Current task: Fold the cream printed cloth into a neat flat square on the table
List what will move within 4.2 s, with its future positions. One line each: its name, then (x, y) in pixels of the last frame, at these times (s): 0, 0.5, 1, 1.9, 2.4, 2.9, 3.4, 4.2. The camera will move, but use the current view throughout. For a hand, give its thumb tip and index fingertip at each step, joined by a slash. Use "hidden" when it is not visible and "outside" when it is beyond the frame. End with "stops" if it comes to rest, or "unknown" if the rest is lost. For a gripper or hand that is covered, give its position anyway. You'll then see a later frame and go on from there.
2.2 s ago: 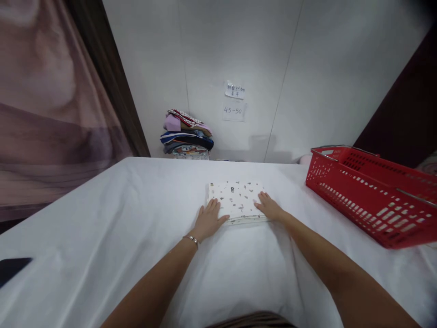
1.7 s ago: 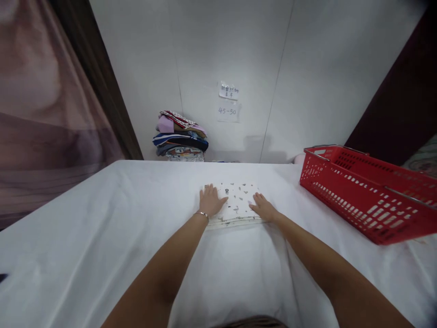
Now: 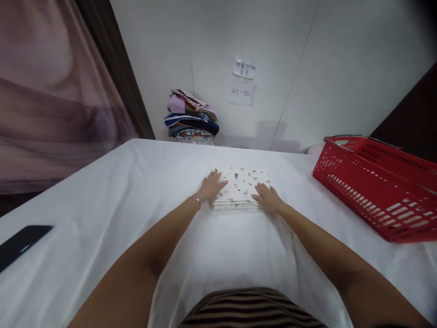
left hand: (225, 180)/(221, 173) (210, 191)/(213, 191) (212, 206)/(215, 206) (213, 198)/(212, 205) (220, 198)/(214, 203) (222, 195)/(217, 199) (209, 189)/(207, 191) (204, 193)/(197, 190)
right hand: (253, 192)/(254, 184) (247, 195)/(243, 193) (219, 203)/(218, 204) (219, 207)/(215, 206) (269, 187)/(271, 182) unknown

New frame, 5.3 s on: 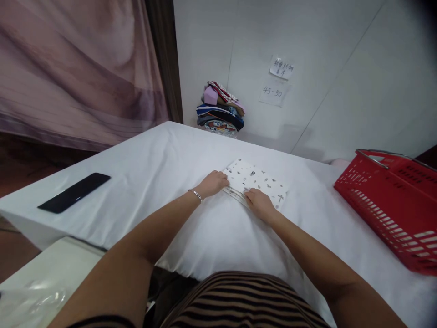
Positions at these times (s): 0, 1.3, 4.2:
left hand: (227, 184)/(227, 188) (228, 192)/(236, 190) (234, 162)/(226, 160)
right hand: (247, 197)/(244, 200) (261, 189)/(255, 188) (246, 214)/(236, 202)

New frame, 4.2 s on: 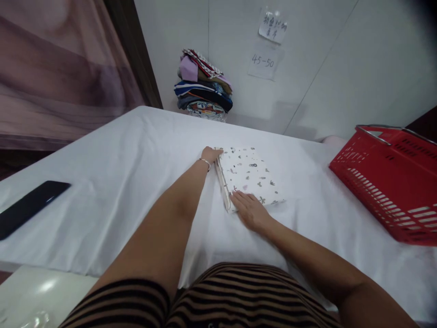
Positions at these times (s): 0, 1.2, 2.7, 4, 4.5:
left hand: (224, 150)/(215, 148) (229, 152)/(217, 145) (228, 207)/(223, 208) (224, 201)/(220, 208) (226, 182)/(226, 185)
right hand: (240, 208)/(228, 197) (267, 176)/(270, 171) (254, 213)/(243, 199) (227, 184)/(228, 189) (243, 177)/(240, 175)

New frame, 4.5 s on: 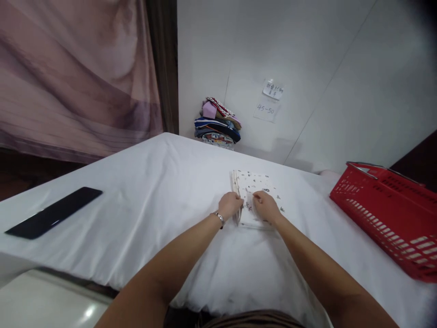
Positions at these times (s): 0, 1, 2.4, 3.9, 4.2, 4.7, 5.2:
left hand: (241, 201)/(240, 204) (241, 200)/(238, 202) (239, 189)/(238, 191) (243, 215)/(241, 214) (240, 218)/(238, 219) (238, 219)/(238, 221) (243, 223)/(243, 227)
right hand: (256, 198)/(253, 196) (271, 201)/(269, 198) (277, 200)/(276, 195) (277, 200)/(277, 195) (277, 200)/(277, 196) (278, 205)/(281, 197) (281, 210)/(283, 201)

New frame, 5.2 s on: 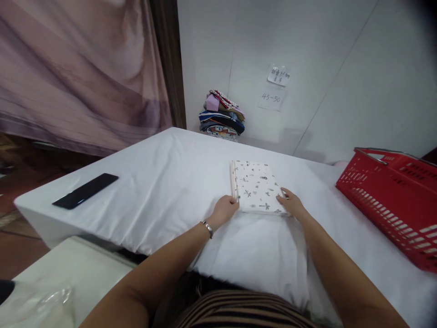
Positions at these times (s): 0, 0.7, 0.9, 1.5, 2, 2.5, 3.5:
left hand: (235, 206)/(235, 210) (238, 196)/(237, 200) (238, 197)/(236, 199) (237, 190)/(235, 195) (240, 193)/(237, 198) stops
right hand: (277, 197)/(280, 189) (276, 197)/(279, 190) (276, 197)/(278, 190) (251, 190)/(249, 181) (236, 186)/(233, 179) (232, 174)/(232, 168) (254, 171)/(256, 166)

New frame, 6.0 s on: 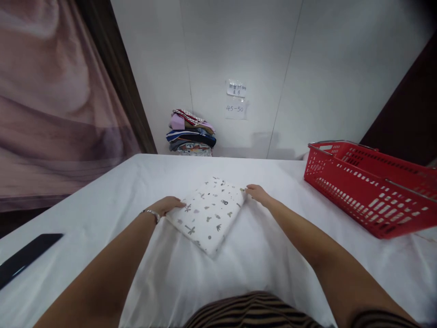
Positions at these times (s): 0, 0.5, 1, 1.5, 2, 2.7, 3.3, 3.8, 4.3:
cream printed cloth: (210, 212) (209, 209) (218, 201) (221, 200) (221, 202) (220, 203) stops
left hand: (186, 205)/(183, 203) (190, 189)/(188, 186) (206, 175)/(203, 172) (200, 202)/(198, 195) (200, 202)/(198, 195) (199, 191)/(197, 188) (190, 225)/(187, 224) (188, 224)/(186, 223) (186, 220)/(184, 216)
right hand: (245, 190)/(245, 188) (241, 201)/(241, 200) (247, 201)/(248, 203) (241, 181)/(241, 182) (240, 181)/(239, 179) (228, 193)/(231, 186) (223, 211)/(223, 203) (222, 212)/(223, 203) (231, 206)/(231, 199)

